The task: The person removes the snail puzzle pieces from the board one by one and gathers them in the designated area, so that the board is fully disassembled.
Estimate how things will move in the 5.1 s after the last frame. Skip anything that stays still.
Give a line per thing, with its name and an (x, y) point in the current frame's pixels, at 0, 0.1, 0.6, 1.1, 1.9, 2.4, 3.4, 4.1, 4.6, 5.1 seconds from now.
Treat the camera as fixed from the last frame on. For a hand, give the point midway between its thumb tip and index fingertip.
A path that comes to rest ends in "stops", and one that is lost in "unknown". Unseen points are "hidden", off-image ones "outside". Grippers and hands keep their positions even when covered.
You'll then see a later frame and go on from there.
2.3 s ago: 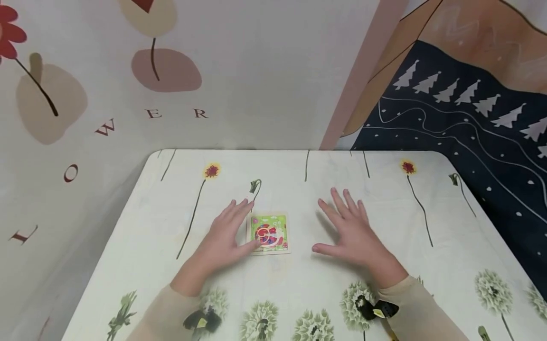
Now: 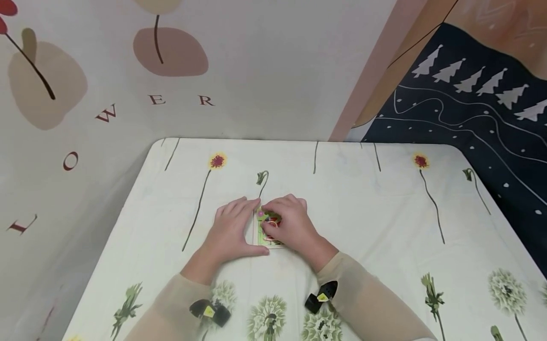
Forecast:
green corner puzzle piece with pink circle: (263, 216) (263, 216) (277, 213) (304, 210) (311, 211) (312, 209) hidden hidden hidden hidden
right hand: (255, 217) (255, 217) (266, 215) (298, 211) (307, 214) (301, 203) (267, 217) stops

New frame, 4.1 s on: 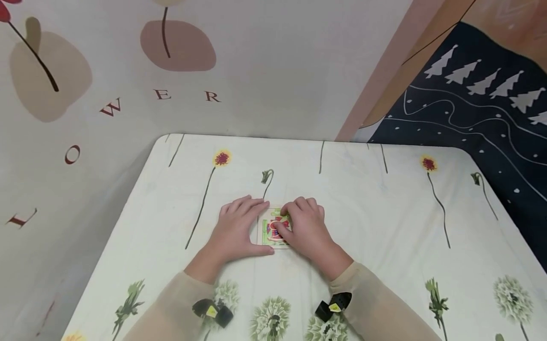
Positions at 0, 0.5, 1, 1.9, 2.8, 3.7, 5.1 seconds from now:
green edge puzzle piece with red tips: (280, 213) (280, 213) (280, 213) (280, 212) (280, 213) (283, 212) (305, 206)
right hand: (271, 220) (272, 218) (271, 218) (271, 214) (273, 214) (274, 211) (298, 208)

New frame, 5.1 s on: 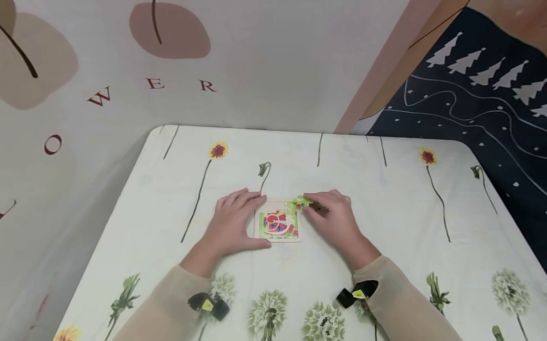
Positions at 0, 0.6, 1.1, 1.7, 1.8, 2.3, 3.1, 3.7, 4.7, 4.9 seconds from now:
green edge puzzle piece with red tips: (303, 201) (332, 202) stops
right hand: (296, 203) (326, 203) (326, 206) (324, 203) (325, 199) (304, 198) (285, 207) (284, 208) stops

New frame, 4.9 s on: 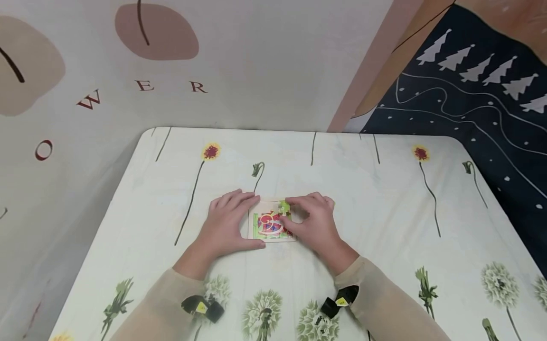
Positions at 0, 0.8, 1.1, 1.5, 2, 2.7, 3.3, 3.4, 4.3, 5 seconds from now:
green corner puzzle piece with white spots: (285, 207) (307, 201) (318, 199) (342, 197) (346, 202) stops
right hand: (275, 211) (298, 203) (311, 201) (335, 201) (339, 205) (338, 205) (337, 205) (335, 203) (254, 218) (254, 219)

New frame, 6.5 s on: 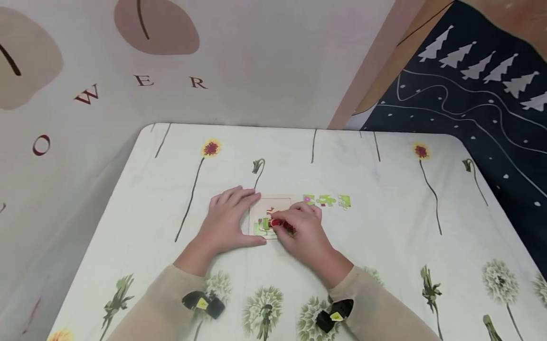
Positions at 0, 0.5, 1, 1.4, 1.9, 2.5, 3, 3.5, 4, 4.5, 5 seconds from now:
green and red puzzle piece: (271, 224) (291, 218) (310, 216) (311, 217) (306, 218) stops
red and purple puzzle piece: (271, 214) (271, 214) (271, 214) (271, 214) (271, 214) (271, 214) (272, 216) (272, 216) (273, 215) (271, 218) (267, 225)
right hand: (265, 222) (284, 221) (304, 217) (304, 218) (301, 220) (276, 219) (267, 216) (266, 214) (265, 215) (261, 217) (257, 226)

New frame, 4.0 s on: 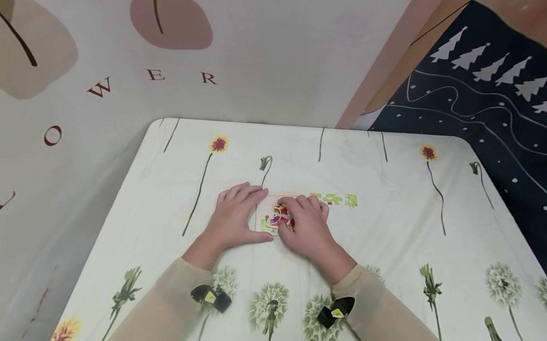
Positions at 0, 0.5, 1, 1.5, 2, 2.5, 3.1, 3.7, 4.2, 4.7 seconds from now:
red and purple puzzle piece: (280, 212) (278, 215) (275, 222) (277, 220) (287, 222) (318, 218) (335, 217) (334, 215) (333, 218) hidden
right hand: (273, 212) (268, 214) (265, 222) (268, 223) (280, 223) (312, 223) (330, 221) (330, 222) (313, 218) (291, 216)

